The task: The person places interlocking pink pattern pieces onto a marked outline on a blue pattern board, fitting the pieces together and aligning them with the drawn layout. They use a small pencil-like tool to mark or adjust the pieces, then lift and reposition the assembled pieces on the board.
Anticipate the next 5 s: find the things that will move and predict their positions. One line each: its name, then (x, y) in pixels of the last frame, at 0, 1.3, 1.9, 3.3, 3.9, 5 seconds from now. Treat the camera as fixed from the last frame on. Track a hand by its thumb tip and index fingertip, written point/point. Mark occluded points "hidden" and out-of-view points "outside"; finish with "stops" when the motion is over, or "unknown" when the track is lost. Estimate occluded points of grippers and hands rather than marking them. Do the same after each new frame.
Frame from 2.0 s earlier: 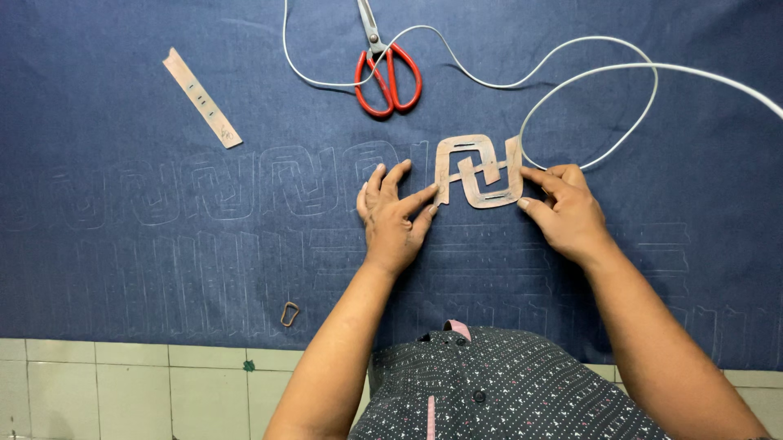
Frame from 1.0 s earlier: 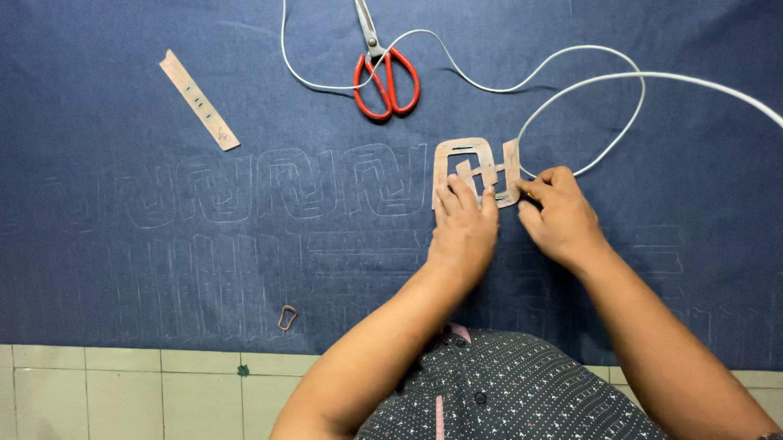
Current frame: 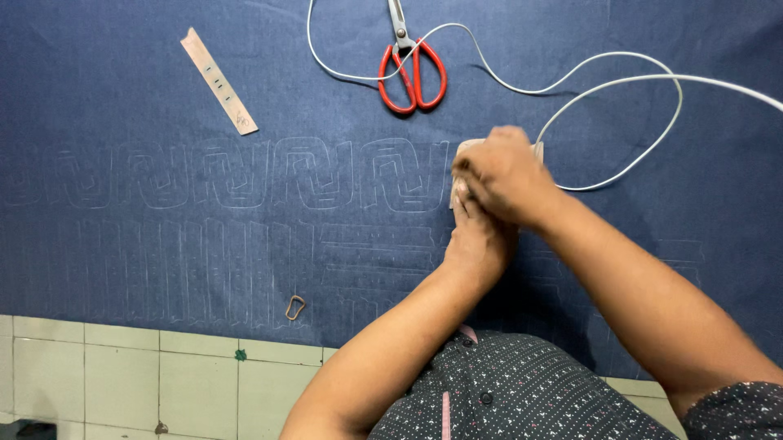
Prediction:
small yellow pencil-like marking tool: hidden (538, 173) (540, 194) (473, 160) (480, 201) (471, 214)
left hand: (513, 221)/(492, 179) (490, 217)/(496, 184) (480, 215)/(483, 195) (456, 200)/(460, 189) (457, 194)/(462, 186) (458, 193)/(460, 188)
right hand: (460, 176)/(460, 173) (532, 175)/(531, 168) (532, 195)/(530, 189) (474, 162)/(474, 157) (482, 211)/(478, 200) (476, 224)/(469, 215)

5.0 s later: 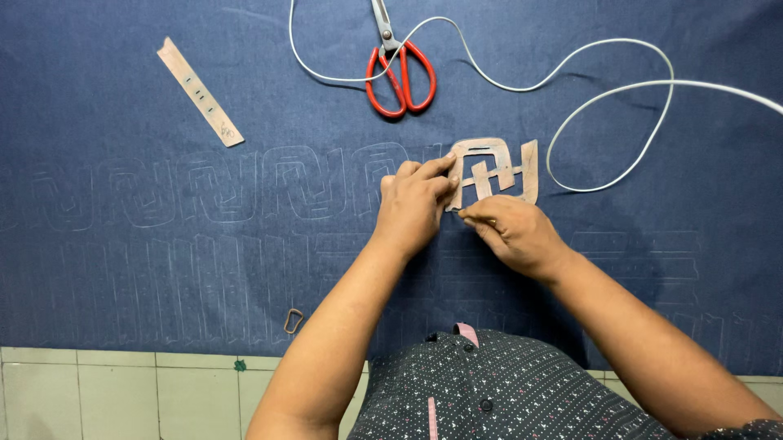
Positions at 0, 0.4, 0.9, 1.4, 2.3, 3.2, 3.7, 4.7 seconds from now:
small yellow pencil-like marking tool: (466, 214) (468, 213) (489, 178) (486, 167) (512, 196) (540, 164) (555, 142) (511, 220)
left hand: (451, 193)/(453, 188) (450, 195)/(454, 187) (457, 204)/(456, 184) (452, 201)/(468, 176) (485, 208)/(476, 188) (487, 196)/(503, 172) (487, 197)/(503, 174) (469, 197)/(485, 177)
right hand: (471, 224)/(464, 215) (472, 222)/(468, 213) (490, 183)/(485, 175) (484, 172)/(482, 164) (504, 198)/(503, 190) (532, 163)/(534, 159) (546, 142)/(546, 140) (510, 224)/(510, 216)

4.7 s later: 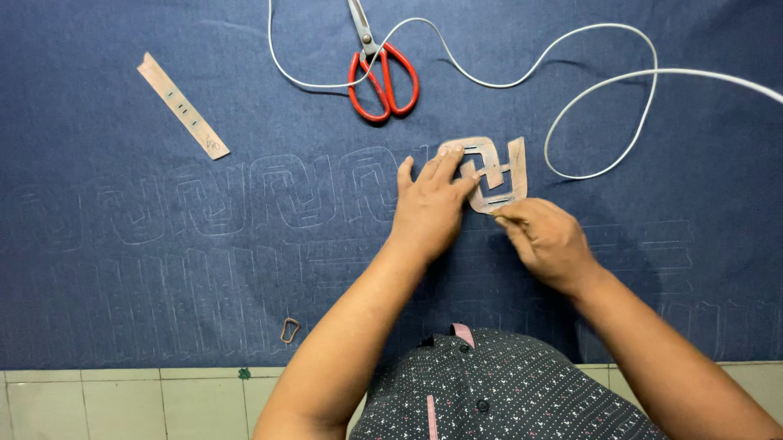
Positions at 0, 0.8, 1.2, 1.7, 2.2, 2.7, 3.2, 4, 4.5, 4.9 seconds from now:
pink interlocking pattern template: (483, 174) (483, 174) (483, 174) (483, 174) (483, 174) (483, 174) (492, 165) (562, 180) (557, 186) (555, 172)
small yellow pencil-like marking tool: (503, 218) (528, 204) (508, 208) (517, 210) (507, 151) (511, 142) (536, 164) (624, 158) (620, 171) (616, 181)
left hand: (460, 196)/(476, 175) (463, 201)/(467, 179) (476, 207)/(467, 185) (475, 207)/(467, 186) (474, 207)/(468, 181) (475, 203)/(468, 176) (469, 207)/(449, 159) (418, 231)/(388, 204) (509, 243)/(495, 215) (520, 211)/(507, 189)
right hand: (502, 221)/(502, 213) (522, 205)/(520, 200) (502, 211)/(504, 205) (508, 212)/(509, 205) (496, 151)/(491, 145) (502, 143)/(499, 142) (527, 178)/(530, 159) (605, 180)/(625, 137) (584, 194)/(611, 166) (597, 199)/(597, 162)

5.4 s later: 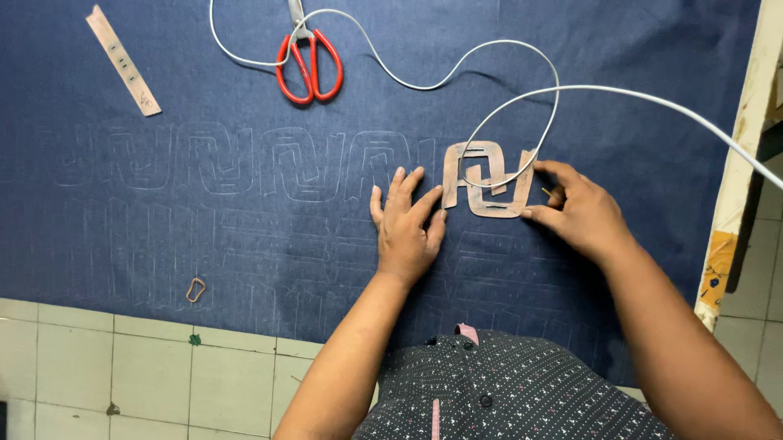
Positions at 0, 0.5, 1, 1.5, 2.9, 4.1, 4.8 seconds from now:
small yellow pencil-like marking tool: (547, 192) (551, 190) (554, 185) (556, 187) (460, 201) (509, 150) (536, 193)
left hand: (442, 216)/(440, 192) (440, 215)/(440, 193) (441, 214)/(442, 195) (442, 216)/(442, 197) (502, 248)/(496, 220) (492, 231)/(491, 201) (477, 216)/(481, 195)
right hand: (525, 214)/(538, 164) (530, 198)/(543, 147) (530, 202)/(542, 147) (530, 204)/(542, 149) (468, 205)/(462, 199) (506, 154)/(503, 148) (526, 193)/(525, 187)

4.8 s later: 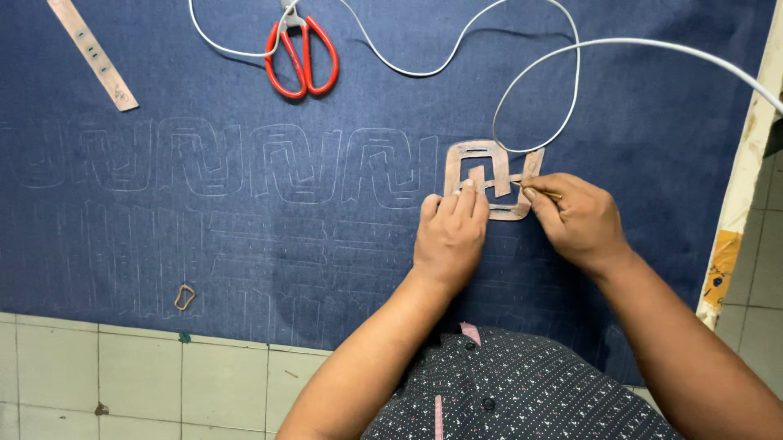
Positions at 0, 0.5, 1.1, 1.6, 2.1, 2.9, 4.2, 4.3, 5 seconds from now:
small yellow pencil-like marking tool: (538, 189) (526, 201) (509, 188) (507, 155) (475, 192) (463, 219) (509, 171) (509, 172) (516, 215)
left hand: (477, 213)/(481, 191) (481, 210)/(480, 196) (475, 204)/(478, 195) (447, 191)/(454, 186) (447, 198)/(448, 195) (451, 199)/(450, 194) (456, 204)/(479, 176) (468, 206)/(479, 176) (482, 213)/(473, 187)
right hand: (528, 190)/(527, 184) (523, 203)/(520, 196) (507, 191)/(508, 185) (502, 160)/(504, 155) (481, 199)/(474, 191) (466, 228)/(459, 218) (499, 176)/(497, 168) (499, 175)/(497, 167) (514, 219)/(511, 210)

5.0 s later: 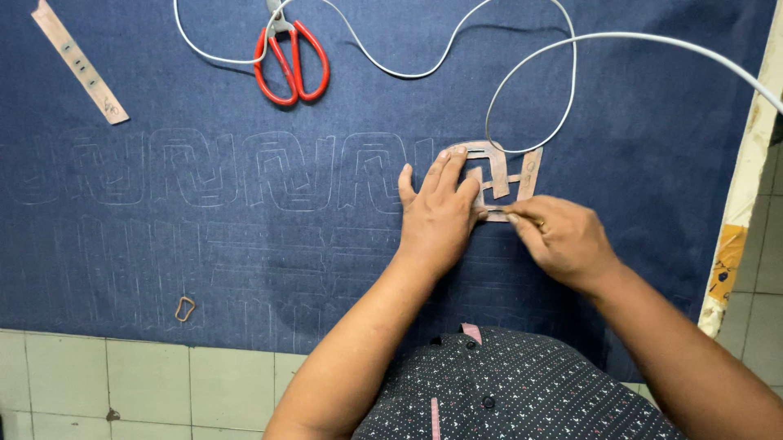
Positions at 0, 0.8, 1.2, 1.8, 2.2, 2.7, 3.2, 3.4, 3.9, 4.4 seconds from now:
small yellow pencil-like marking tool: (516, 214) (553, 154) (554, 151) (561, 155) (573, 149) (553, 191) (511, 228) (515, 225) (479, 193) (536, 220)
left hand: (481, 212)/(472, 186) (481, 214)/(473, 183) (482, 214)/(474, 184) (481, 213)/(473, 187) (482, 213)/(474, 182) (481, 214)/(474, 185) (482, 210)/(473, 186) (461, 199)/(473, 179) (447, 196)/(456, 190) (481, 211)/(461, 188)
right hand: (514, 218)/(511, 209) (540, 154)/(537, 150) (542, 150)/(539, 146) (549, 157)/(543, 149) (561, 150)/(557, 145) (548, 195)/(545, 189) (509, 237)/(506, 228) (512, 232)/(509, 223) (478, 201)/(478, 192) (524, 219)/(520, 211)

